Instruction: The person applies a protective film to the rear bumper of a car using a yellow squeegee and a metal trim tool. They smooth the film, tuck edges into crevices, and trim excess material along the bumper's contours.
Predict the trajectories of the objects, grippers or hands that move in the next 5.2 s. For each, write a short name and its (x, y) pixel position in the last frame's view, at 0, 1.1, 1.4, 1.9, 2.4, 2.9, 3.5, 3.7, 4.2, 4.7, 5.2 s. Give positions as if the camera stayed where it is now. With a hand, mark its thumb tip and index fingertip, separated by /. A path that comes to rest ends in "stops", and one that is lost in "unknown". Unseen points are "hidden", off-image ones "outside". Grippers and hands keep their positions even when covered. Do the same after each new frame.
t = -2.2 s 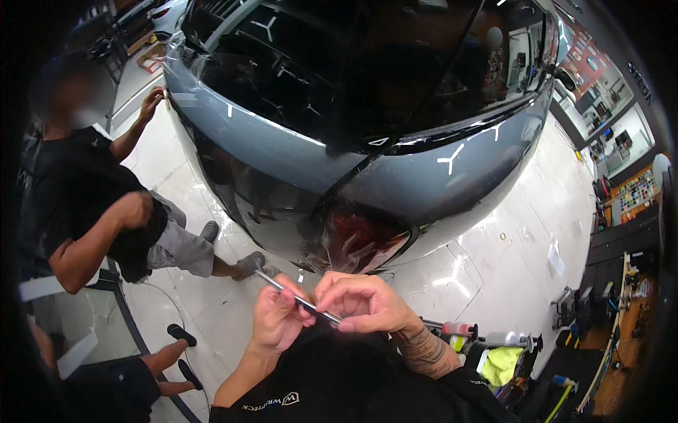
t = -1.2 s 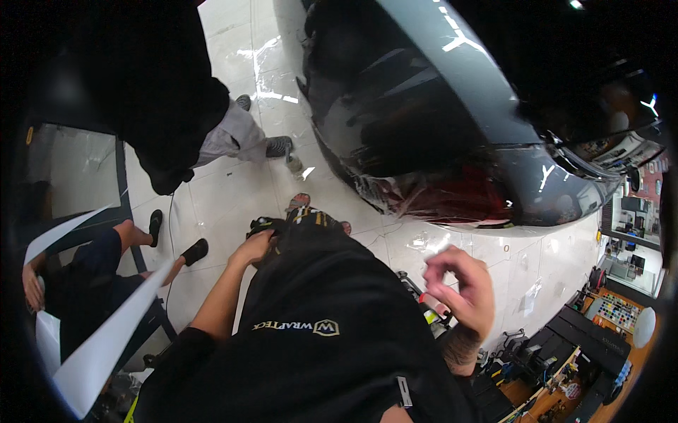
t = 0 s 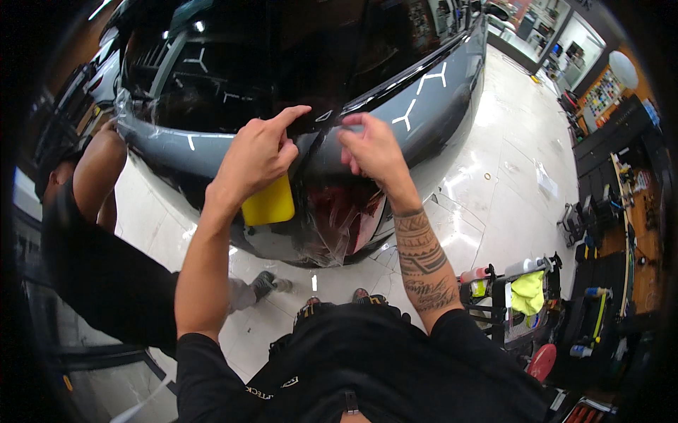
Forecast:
yellow squeegee: (267, 197) (267, 189) (268, 192) (266, 189) (267, 320) (243, 276) (259, 190) (273, 193) (287, 195) stops
clear protective film: (312, 190) (306, 186) (305, 186) (302, 182) (298, 180) (296, 179) (300, 184) (305, 187) (310, 180) (309, 177) (315, 175)
left hand: (287, 141)/(306, 106) (297, 139)/(294, 134) (297, 136)/(297, 132) (293, 130)/(297, 118) (272, 299)/(281, 305) (256, 228)/(260, 216) (292, 138)/(298, 133) (295, 136)/(300, 132) (298, 139)/(304, 131) (298, 135)/(301, 139) (302, 138)/(301, 141)
right hand: (336, 133)/(344, 123) (312, 140)/(317, 134) (310, 139)/(310, 138) (313, 135)/(316, 133) (316, 135)/(319, 133) (314, 135)/(317, 136) (310, 147)/(313, 138) (313, 144)/(314, 132) (313, 132)/(314, 124) (316, 140)/(311, 133) (311, 79)/(308, 74)

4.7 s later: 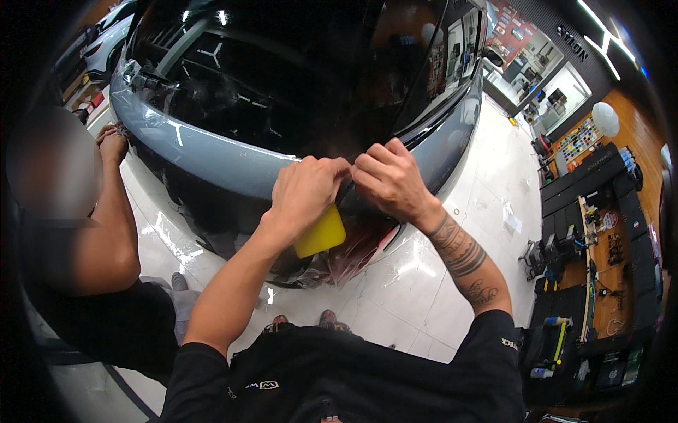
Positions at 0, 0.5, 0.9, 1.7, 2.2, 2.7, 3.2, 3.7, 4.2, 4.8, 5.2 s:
yellow squeegee: (319, 229) (320, 233) (322, 232) (322, 234) (318, 234) (305, 232) (297, 239) (283, 211) (282, 201) (286, 199) (299, 205)
clear protective film: (347, 217) (352, 215) (354, 216) (354, 215) (350, 218) (336, 220) (332, 225) (325, 223) (330, 219) (326, 211) (329, 218)
left hand: (340, 172)/(339, 175) (343, 175)/(339, 177) (344, 177)/(341, 176) (339, 176)/(335, 179) (345, 176)/(343, 174) (335, 175)/(338, 164) (330, 187)/(338, 168) (329, 166)/(335, 161) (330, 162)/(334, 166) (340, 160)/(342, 165) (346, 166)/(341, 166)
right hand: (357, 180)/(356, 174) (381, 127)/(383, 122) (360, 179)/(357, 167) (357, 184)/(351, 173) (415, 136)/(415, 125) (350, 176)/(349, 180) (357, 170)/(358, 173) (339, 188)/(346, 178) (347, 184)/(348, 181) (348, 181)/(344, 171) (357, 175)/(359, 171)

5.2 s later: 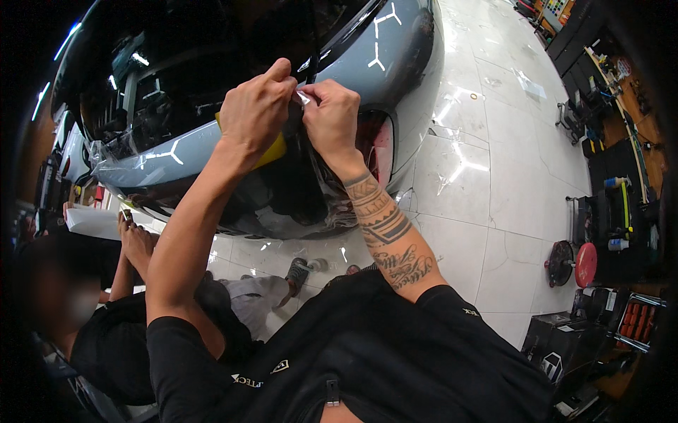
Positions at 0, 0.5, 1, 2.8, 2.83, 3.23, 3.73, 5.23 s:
yellow squeegee: (265, 147) (262, 148) (316, 311) (290, 117) (291, 115) stops
clear protective film: (300, 143) (302, 139) (310, 146) (316, 131) (316, 132) (315, 128) (316, 124) (290, 131)
left hand: (286, 90)/(281, 92) (284, 88)/(293, 50) (320, 260)/(330, 265) (269, 123)/(283, 100) (268, 122)/(284, 99) (274, 119)/(282, 93) (270, 118)/(284, 91) (273, 121)/(278, 97)
right hand: (302, 91)/(303, 87) (312, 89)/(308, 88) (302, 79)/(308, 83) (305, 79)/(306, 89) (304, 79)/(306, 89) (304, 77)/(305, 88) (308, 79)/(308, 90) (330, 99)/(321, 89)

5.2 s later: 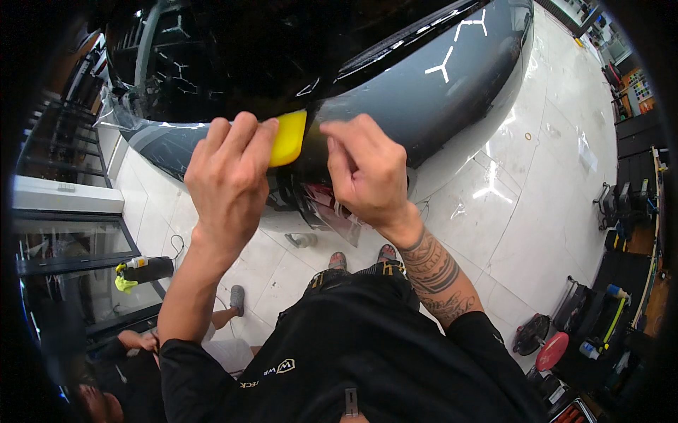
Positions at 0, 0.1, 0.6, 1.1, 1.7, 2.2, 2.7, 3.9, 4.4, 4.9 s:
yellow squeegee: (283, 140) (285, 131) (204, 165) (389, 121) (278, 177) (289, 150) (320, 123) (386, 128) (316, 171) (357, 176)
left hand: (259, 147)/(269, 121) (260, 140)/(272, 114) (213, 173)/(212, 163) (370, 154)/(359, 142) (239, 174)/(252, 147) (264, 164)/(276, 130) (267, 156)/(294, 114) (251, 169)/(291, 113) (234, 169)/(271, 142) (267, 163)/(295, 129)
right hand: (337, 137)/(329, 123) (335, 119)/(337, 98) (344, 116)/(348, 101) (400, 114)/(383, 99) (291, 198)/(285, 157) (302, 166)/(283, 132) (354, 126)/(313, 105) (382, 151)/(368, 124) (300, 205)/(291, 171) (367, 195)/(357, 156)

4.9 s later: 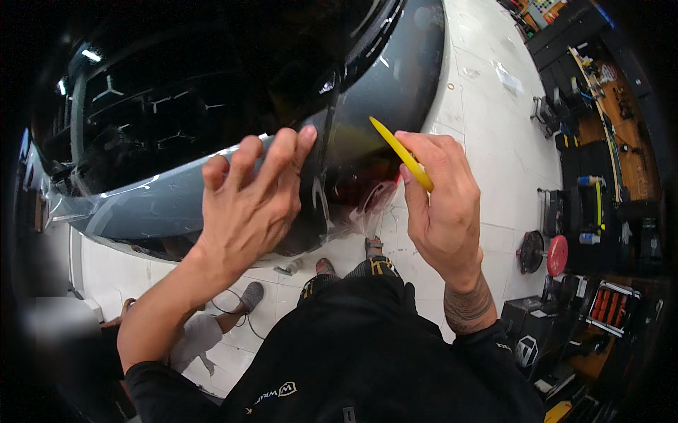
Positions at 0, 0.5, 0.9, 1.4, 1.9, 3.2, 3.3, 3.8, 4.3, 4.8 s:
yellow squeegee: (402, 153) (319, 200) (320, 156) (328, 128) (399, 64) (307, 166) (318, 142) (445, 234) (286, 331) (359, 376)
left hand: (276, 184)/(309, 133) (274, 131)/(312, 105) (307, 125)/(320, 85) (232, 154)/(298, 132) (266, 120)/(317, 102) (333, 63)/(339, 72) (329, 63)/(334, 77) (303, 19)/(341, 10) (284, 334)/(298, 302) (344, 377)/(344, 356)
right hand: (411, 169)/(402, 134) (316, 220)/(296, 198) (338, 163)/(318, 148) (362, 127)/(320, 117) (396, 89)/(367, 65) (316, 183)/(289, 160) (340, 155)/(310, 131) (454, 230)/(455, 191) (425, 334)/(375, 306) (449, 199)/(430, 183)

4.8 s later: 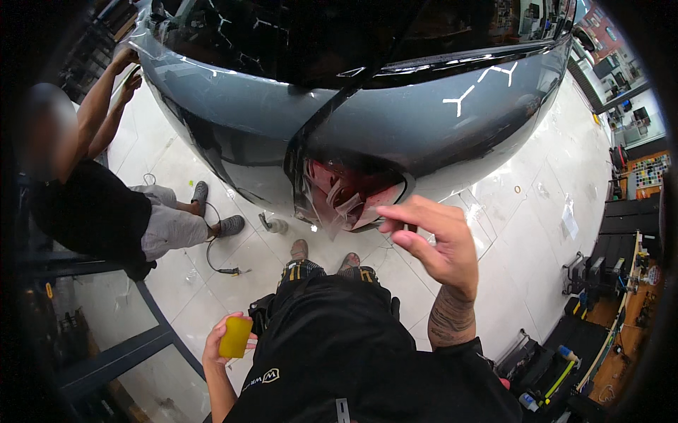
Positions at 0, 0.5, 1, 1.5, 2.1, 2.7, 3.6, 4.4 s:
yellow squeegee: (235, 337) (222, 255) (337, 248) hidden hidden hidden hidden hidden
slim metal trim knife: (342, 410) (342, 410) (342, 410) (404, 336) (453, 252) (323, 192) (308, 156) (303, 162)
left hand: (223, 326)/(240, 314) (215, 258)/(222, 213) (328, 268)/(342, 231) (260, 317)/(271, 323) (328, 127)/(343, 133) (322, 122)/(347, 117) (338, 99)/(374, 97) (336, 97)/(374, 98)
right hand: (389, 241)/(382, 213) (364, 183)/(362, 167) (432, 334)/(416, 320) outside/(417, 412) (437, 294)/(450, 249) (310, 230)/(307, 223) (289, 189)/(289, 198) (291, 182)/(287, 194)

